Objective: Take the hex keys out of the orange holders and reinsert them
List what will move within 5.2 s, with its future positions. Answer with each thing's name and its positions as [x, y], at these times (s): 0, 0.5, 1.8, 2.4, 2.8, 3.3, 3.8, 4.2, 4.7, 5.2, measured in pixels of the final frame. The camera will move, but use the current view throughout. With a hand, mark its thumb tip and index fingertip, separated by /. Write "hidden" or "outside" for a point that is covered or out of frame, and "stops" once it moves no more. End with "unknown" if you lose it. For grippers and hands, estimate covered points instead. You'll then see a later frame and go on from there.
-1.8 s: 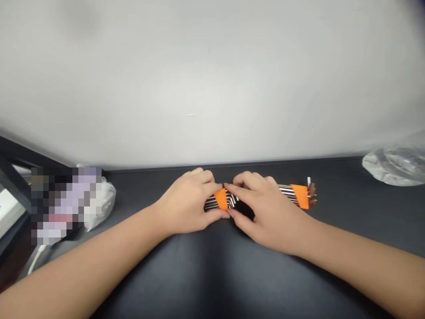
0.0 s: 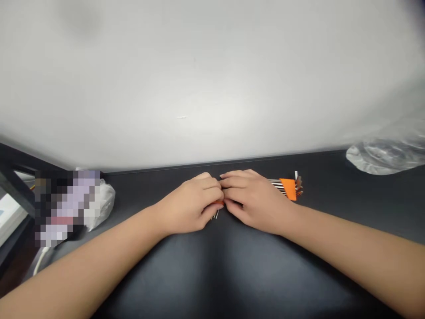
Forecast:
orange hex key holder: [220, 202] [229, 198] [233, 223] [230, 217] [231, 225] [233, 254] [200, 232] [190, 209] [177, 195] [175, 196]
left hand: [220, 205]/[223, 211] [227, 216]/[228, 217] [230, 231]/[231, 225] [225, 220]/[235, 221] [223, 229]/[233, 229] [219, 253]/[231, 259] [215, 259]/[211, 218] [200, 225]/[201, 202] [179, 193]/[184, 185] [178, 190]/[182, 185]
right hand: [226, 199]/[220, 201] [230, 186]/[225, 191] [228, 195]/[230, 198] [224, 195]/[209, 182] [225, 200]/[207, 184] [223, 197]/[206, 185] [234, 198]/[219, 196] [230, 207]/[225, 204] [203, 196]/[206, 193] [206, 187]/[204, 188]

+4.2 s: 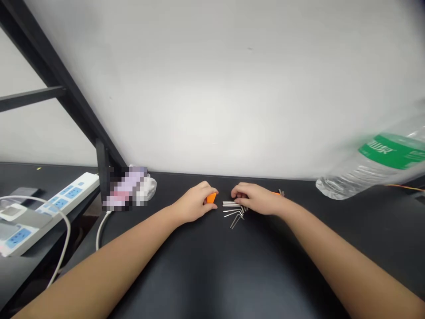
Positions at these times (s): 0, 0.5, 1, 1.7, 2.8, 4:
orange hex key holder: [211, 198] [204, 187] [203, 187] [206, 190] [214, 194] [211, 192]
left hand: [217, 208]/[218, 195] [207, 185]/[208, 183] [207, 182]/[207, 182] [213, 187]/[211, 185] [219, 205]/[218, 192] [212, 200]/[215, 187]
right hand: [238, 201]/[234, 201] [221, 190]/[222, 191] [225, 183]/[223, 184] [226, 187]/[220, 187] [221, 189]/[214, 189] [242, 206]/[240, 208]

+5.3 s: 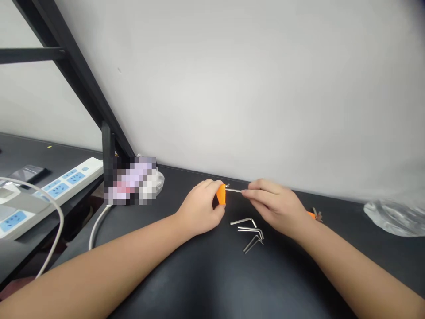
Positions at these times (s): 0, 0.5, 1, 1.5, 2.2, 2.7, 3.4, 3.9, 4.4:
silver hex key: [244, 221] [244, 221] [239, 220] [238, 193] [234, 197] [231, 195] [230, 194] hidden hidden
silver hex key: [250, 228] [250, 228] [250, 228] [250, 228] [250, 228] [244, 220] [238, 201] [239, 196] [237, 197]
left hand: [222, 203]/[226, 189] [228, 210]/[231, 197] [226, 205]/[231, 189] [225, 205]/[228, 189] [228, 209]/[232, 195] stops
right hand: [252, 196]/[242, 196] [242, 203]/[235, 201] [252, 219]/[249, 219] [249, 196]/[246, 198] [243, 204]/[233, 202] [259, 222]/[257, 224] [248, 206]/[247, 208] [251, 197]/[248, 199] [247, 199]/[243, 201]

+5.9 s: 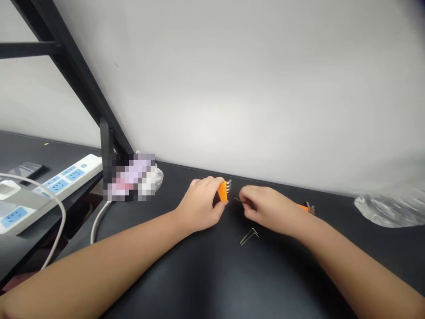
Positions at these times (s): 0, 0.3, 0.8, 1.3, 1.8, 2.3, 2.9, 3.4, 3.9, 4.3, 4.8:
large silver hex key: [228, 182] [228, 183] [228, 184] [229, 181] [233, 189] [232, 186] [229, 184] [229, 183] [228, 185] [228, 179] [227, 178]
small silver hex key: [247, 235] [247, 235] [247, 235] [247, 235] [247, 235] [247, 235] [242, 228] [233, 201] [231, 199] [232, 197] hidden
left hand: [223, 202]/[227, 187] [223, 202]/[227, 188] [225, 204]/[227, 190] [228, 201]/[228, 187] [225, 207]/[230, 196] [225, 206]/[229, 192] [223, 201]/[227, 190] [222, 202]/[226, 188] [222, 203]/[225, 191] [227, 200]/[227, 187] [225, 198]/[225, 185]
right hand: [251, 207]/[248, 209] [243, 202]/[238, 204] [243, 200]/[236, 202] [248, 196]/[238, 199] [240, 207]/[232, 211] [238, 206]/[229, 206] [260, 229]/[261, 237] [248, 207]/[248, 210] [241, 198]/[238, 201] [240, 201]/[232, 200] [244, 226]/[244, 224]

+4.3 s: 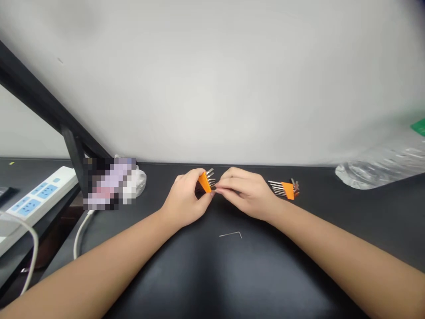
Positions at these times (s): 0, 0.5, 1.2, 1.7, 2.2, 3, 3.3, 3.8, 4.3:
orange hex key holder: [205, 183] [203, 182] [203, 184] [205, 186] [203, 184] [198, 178] [195, 176] stops
dark orange hex key holder: [288, 190] [288, 190] [288, 190] [288, 190] [288, 190] [283, 191] [240, 199] [233, 212] [230, 208]
tiny silver hex key: [232, 234] [232, 234] [215, 193] [215, 192] [218, 190] hidden hidden hidden hidden
bunch of large hex keys: [276, 184] [276, 184] [276, 184] [276, 184] [276, 184] [271, 184] [229, 193] [223, 210] [222, 204]
bunch of small hex keys: [280, 192] [280, 192] [280, 192] [280, 192] [280, 192] [272, 194] [230, 202] [225, 217] [222, 211]
left hand: [211, 192]/[209, 179] [209, 190]/[208, 177] [202, 195]/[208, 180] [204, 196]/[210, 181] [208, 193]/[210, 178] [201, 184]/[202, 169] [197, 184]/[200, 164] [230, 223]/[228, 203] [222, 216]/[224, 205]
right hand: [222, 191]/[214, 192] [230, 215]/[230, 213] [227, 201]/[228, 203] [234, 197]/[228, 202] [219, 191]/[215, 195] [279, 189]/[278, 190] [235, 198]/[241, 196] [228, 204]/[232, 204] [236, 216]/[231, 207]

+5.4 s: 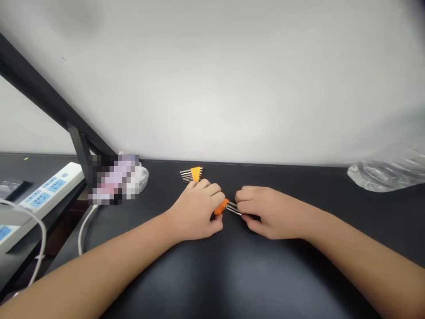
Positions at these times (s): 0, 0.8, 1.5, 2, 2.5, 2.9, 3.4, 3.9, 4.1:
bunch of large hex keys: [234, 208] [238, 200] [237, 193] stops
bunch of small hex keys: hidden hidden [211, 210] [220, 211] [228, 212] [235, 206] [241, 206] stops
left hand: [219, 214]/[217, 211] [219, 210]/[212, 205] [224, 214]/[218, 199] [232, 224]/[216, 207] [226, 220]/[217, 210] [220, 214]/[213, 205] stops
right hand: [248, 218]/[255, 225] [253, 203]/[248, 202] [249, 197]/[247, 196] [231, 217]/[222, 216] [242, 216]/[242, 220] [250, 214]/[253, 219] [254, 204]/[254, 208] [253, 215]/[256, 211] [253, 210]/[253, 210]

